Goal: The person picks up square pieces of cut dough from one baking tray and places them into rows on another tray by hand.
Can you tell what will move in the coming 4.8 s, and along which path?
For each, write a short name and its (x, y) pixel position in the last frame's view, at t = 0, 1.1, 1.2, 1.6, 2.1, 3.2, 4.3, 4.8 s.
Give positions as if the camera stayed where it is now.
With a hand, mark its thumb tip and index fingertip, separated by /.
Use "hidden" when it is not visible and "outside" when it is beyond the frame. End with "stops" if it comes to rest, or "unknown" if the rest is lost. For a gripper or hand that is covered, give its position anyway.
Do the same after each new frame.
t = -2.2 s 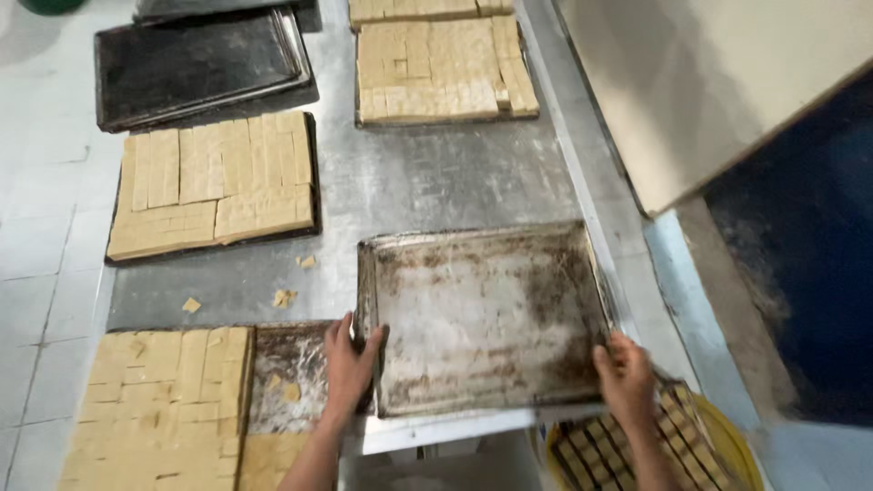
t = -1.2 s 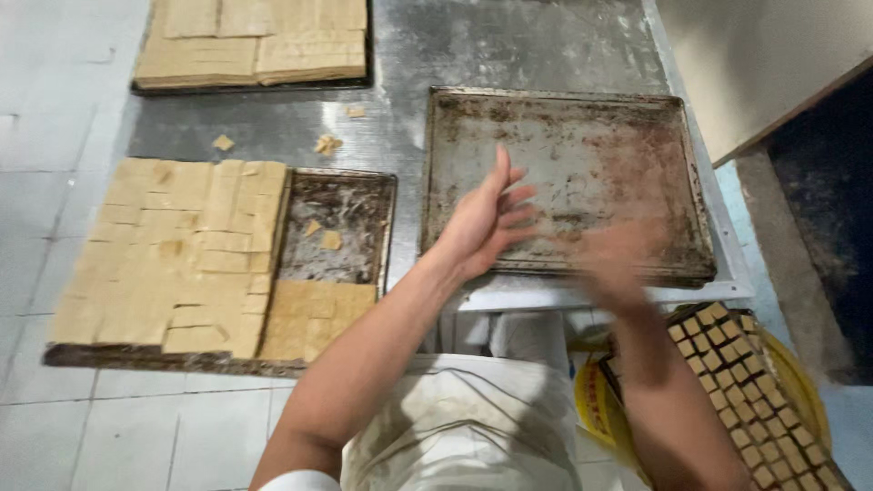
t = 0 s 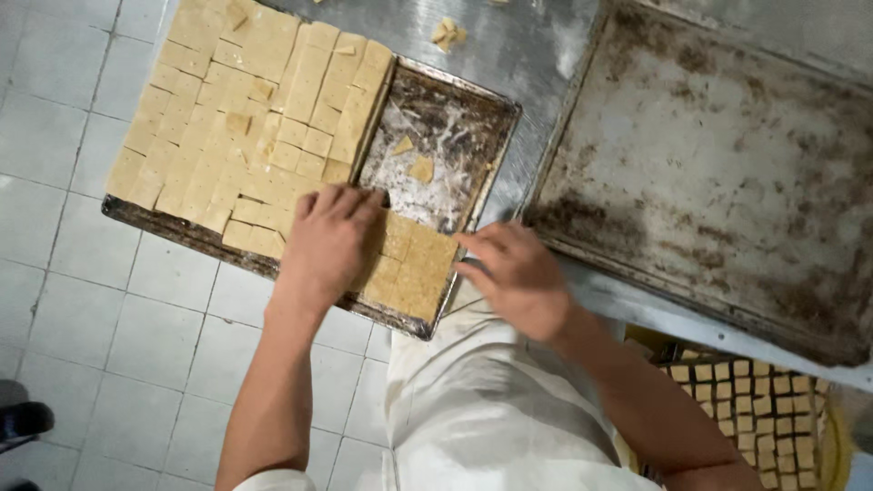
square dough piece: hidden hidden hidden (419, 267) (613, 227) (621, 244) (589, 242) (589, 242)
square dough piece: hidden (412, 247) (416, 251) (471, 226) (638, 236) (650, 252) (615, 252) (615, 252)
left hand: (374, 220)/(376, 191) (409, 292)/(413, 286) (424, 299)/(425, 296) (442, 290)/(438, 285) (615, 218)/(623, 209) (616, 256)/(627, 228) (370, 240)/(378, 209) (361, 247)/(375, 229)
right hand: (457, 269)/(460, 235) (436, 261)/(424, 238) (435, 259)/(425, 229) (469, 226)/(470, 222) (650, 244)/(653, 228) (639, 267)/(650, 238) (447, 290)/(447, 258) (419, 280)/(427, 264)

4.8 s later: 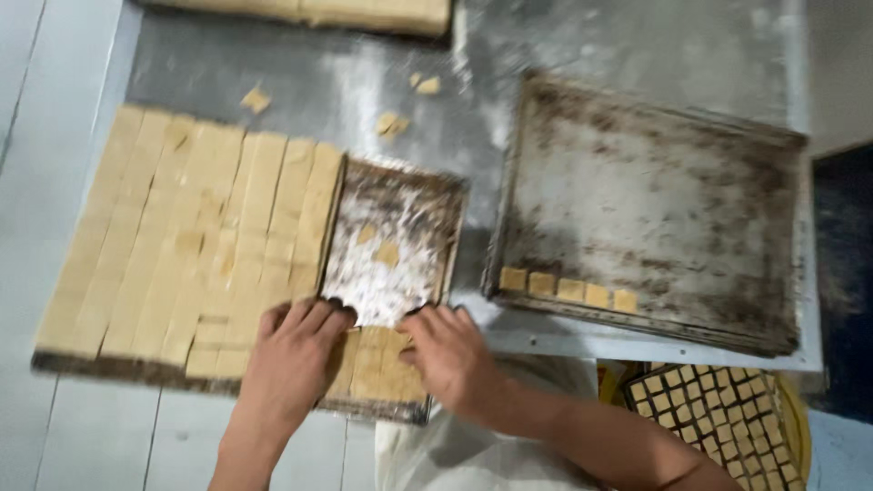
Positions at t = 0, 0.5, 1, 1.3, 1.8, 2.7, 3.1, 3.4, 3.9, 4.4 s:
square dough piece: hidden (380, 339) (419, 292) (612, 251) (719, 314) (686, 311) stops
left hand: (340, 339)/(350, 318) (323, 328)/(325, 313) (394, 389)/(401, 379) (482, 329)/(485, 321) (712, 309)/(727, 305) (718, 317)/(721, 286) (738, 323)/(749, 289) (731, 317)/(738, 281) (332, 327)/(347, 290) (288, 372)/(302, 356)
right hand: (403, 356)/(408, 338) (408, 345)/(401, 343) (433, 304)/(427, 303) (637, 256)/(639, 250) (760, 316)/(751, 301) (751, 321)/(754, 290) (759, 327)/(760, 294) (758, 324)/(757, 285) (517, 359)/(513, 333) (377, 384)/(383, 366)

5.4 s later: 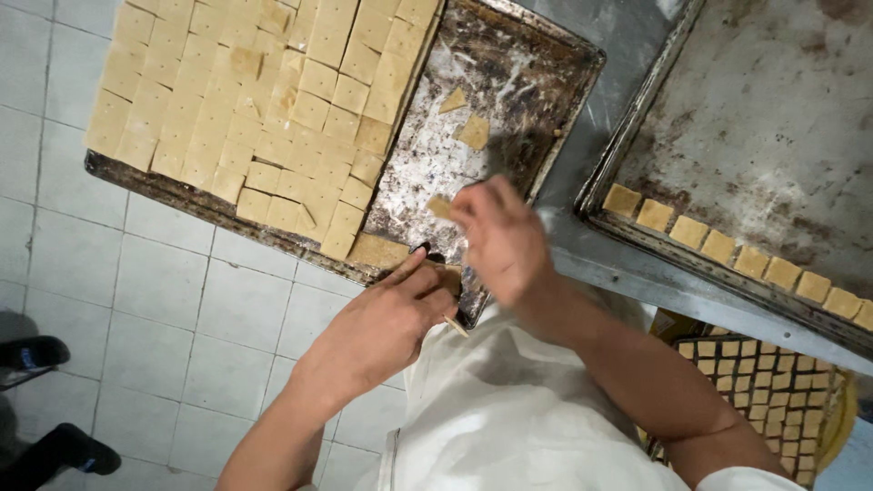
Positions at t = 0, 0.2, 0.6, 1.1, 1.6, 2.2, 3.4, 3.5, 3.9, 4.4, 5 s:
square dough piece: (441, 207) (450, 198) (598, 146) (728, 198) (691, 176) hidden (676, 168) stops
square dough piece: hidden hidden hidden hidden hidden hidden (447, 262) (447, 262) (447, 262) (435, 265) outside
left hand: (425, 318)/(447, 315) (451, 310)/(466, 303) (520, 289)/(533, 279) (729, 171)/(751, 152) (717, 183)/(743, 149) (749, 202)/(763, 175) (391, 244)/(411, 214) (384, 242)/(404, 225) (386, 246)/(390, 234) (391, 230)/(395, 219) (771, 145)/(772, 140)
right hand: (462, 229)/(459, 212) (471, 203)/(477, 196) (639, 161)/(654, 153) (789, 206)/(818, 172) (742, 210)/(767, 175) (780, 217)/(806, 181) (490, 238)/(489, 205) (474, 241)/(475, 211) (467, 266)/(458, 248) (464, 269)/(454, 257) (839, 175)/(845, 156)

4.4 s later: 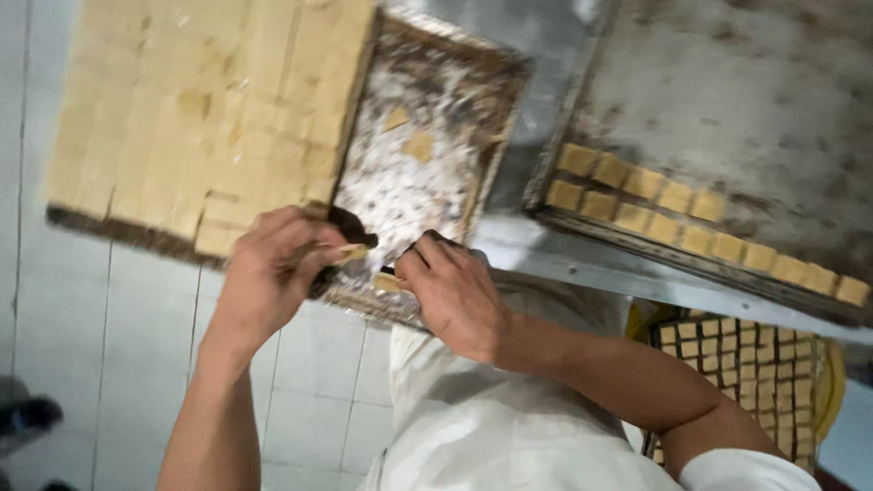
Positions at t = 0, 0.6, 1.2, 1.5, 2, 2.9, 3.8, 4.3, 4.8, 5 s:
dark baking tray of cut dough sheets: (284, 134) (284, 134) (284, 134) (284, 134) (284, 134) (293, 172) (288, 191) (287, 178) (298, 159) (295, 157)
clump of dough scraps: outside outside outside outside outside outside outside outside (363, 224) (368, 213)
square dough piece: (389, 282) (689, 163) (680, 152) stops
left hand: (338, 251)/(340, 240) (688, 139)/(688, 135) (700, 154)/(727, 111) (652, 128)/(674, 89) (564, 55)/outside (264, 303)/(247, 292) (166, 283)/(125, 275) (180, 265)/(110, 258) (171, 269)/(79, 266) (230, 280)/(139, 292)
right hand: (422, 284)/(410, 274) (752, 161)/(754, 143) (779, 177)/(796, 152) (746, 166)/(774, 132) (675, 134)/(703, 95) (467, 75)/(470, 76) outside outside (366, 244)/(349, 245) (444, 245)/(460, 223)

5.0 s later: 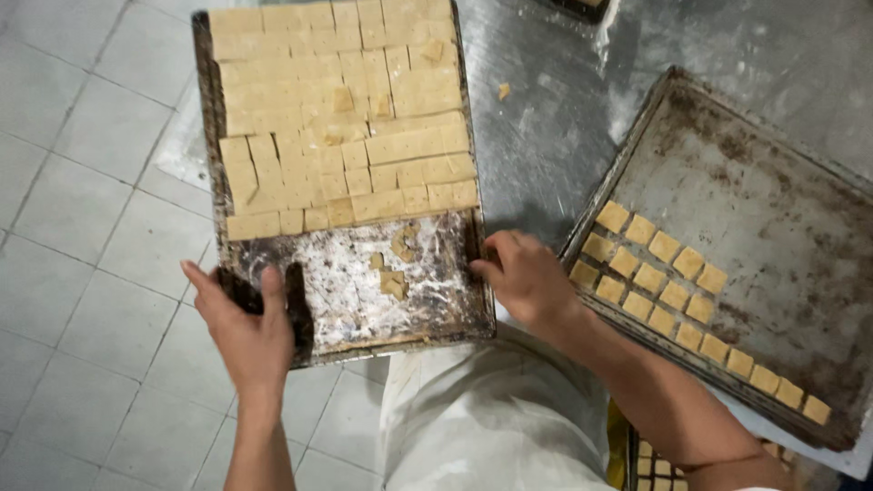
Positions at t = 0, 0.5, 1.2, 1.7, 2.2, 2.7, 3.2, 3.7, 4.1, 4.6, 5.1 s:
dark baking tray of cut dough sheets: (344, 177) (360, 165) (383, 152) stops
short strip of dough squares: hidden (459, 137) (473, 136) (466, 133) (449, 131) (440, 129) (590, 119) (765, 202) (711, 194) (763, 207) (789, 234)
left hand: (272, 267)/(180, 264) (300, 227)/(208, 168) (385, 121)/(392, 108) (385, 120)/(384, 115) (404, 128)/(410, 115) (395, 120)/(412, 109) (506, 104)/(510, 96) (726, 193)/(758, 175) (704, 184)/(705, 158) (720, 195)/(727, 176) (766, 220)/(774, 193)
right hand: (474, 265)/(489, 249) (457, 298)/(466, 300) (498, 152)/(502, 141) (489, 150)/(504, 141) (467, 145)/(474, 135) (441, 145)/(446, 134) (604, 115)/(616, 102) (782, 211)/(789, 195) (717, 204)/(727, 177) (775, 213)/(785, 189) (805, 242)/(828, 218)

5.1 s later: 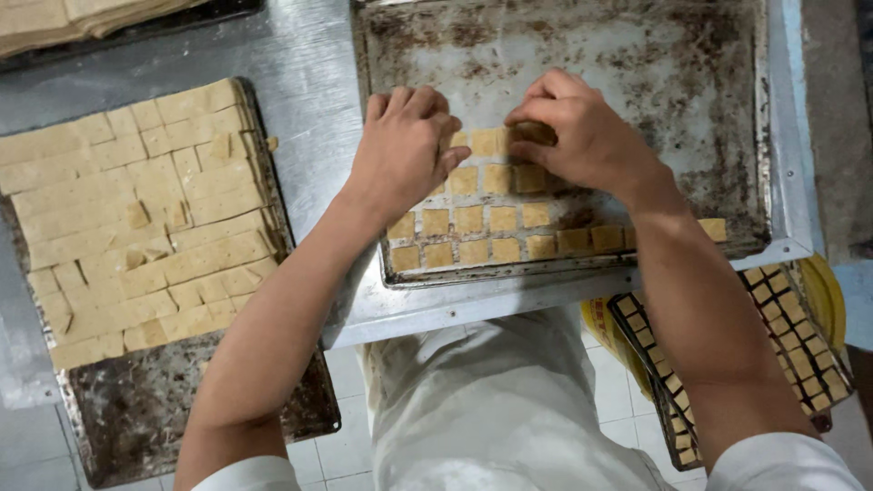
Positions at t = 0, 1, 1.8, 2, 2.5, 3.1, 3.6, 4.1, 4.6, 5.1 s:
short strip of dough squares: (525, 136) (505, 140) (525, 140) stops
short strip of dough squares: hidden hidden (178, 265) (169, 272) (146, 279) (158, 279) (352, 107) (494, 80) (517, 100) (537, 118)
left hand: (465, 156)/(457, 126) (370, 153)/(370, 138) (93, 323)/(92, 297) (81, 315)/(82, 302) (113, 310)/(100, 283) (98, 311)/(93, 295) (226, 177)/(223, 165) (412, 116)/(411, 96) (418, 113)/(412, 77) (471, 98)/(472, 66)
right hand: (512, 153)/(512, 120) (474, 150)/(471, 120) (208, 276)/(198, 257) (195, 281)/(195, 270) (157, 297)/(127, 272) (149, 293)/(160, 283) (352, 103)/(363, 92) (489, 108)/(495, 88) (446, 85)/(431, 50) (548, 97)/(554, 70)

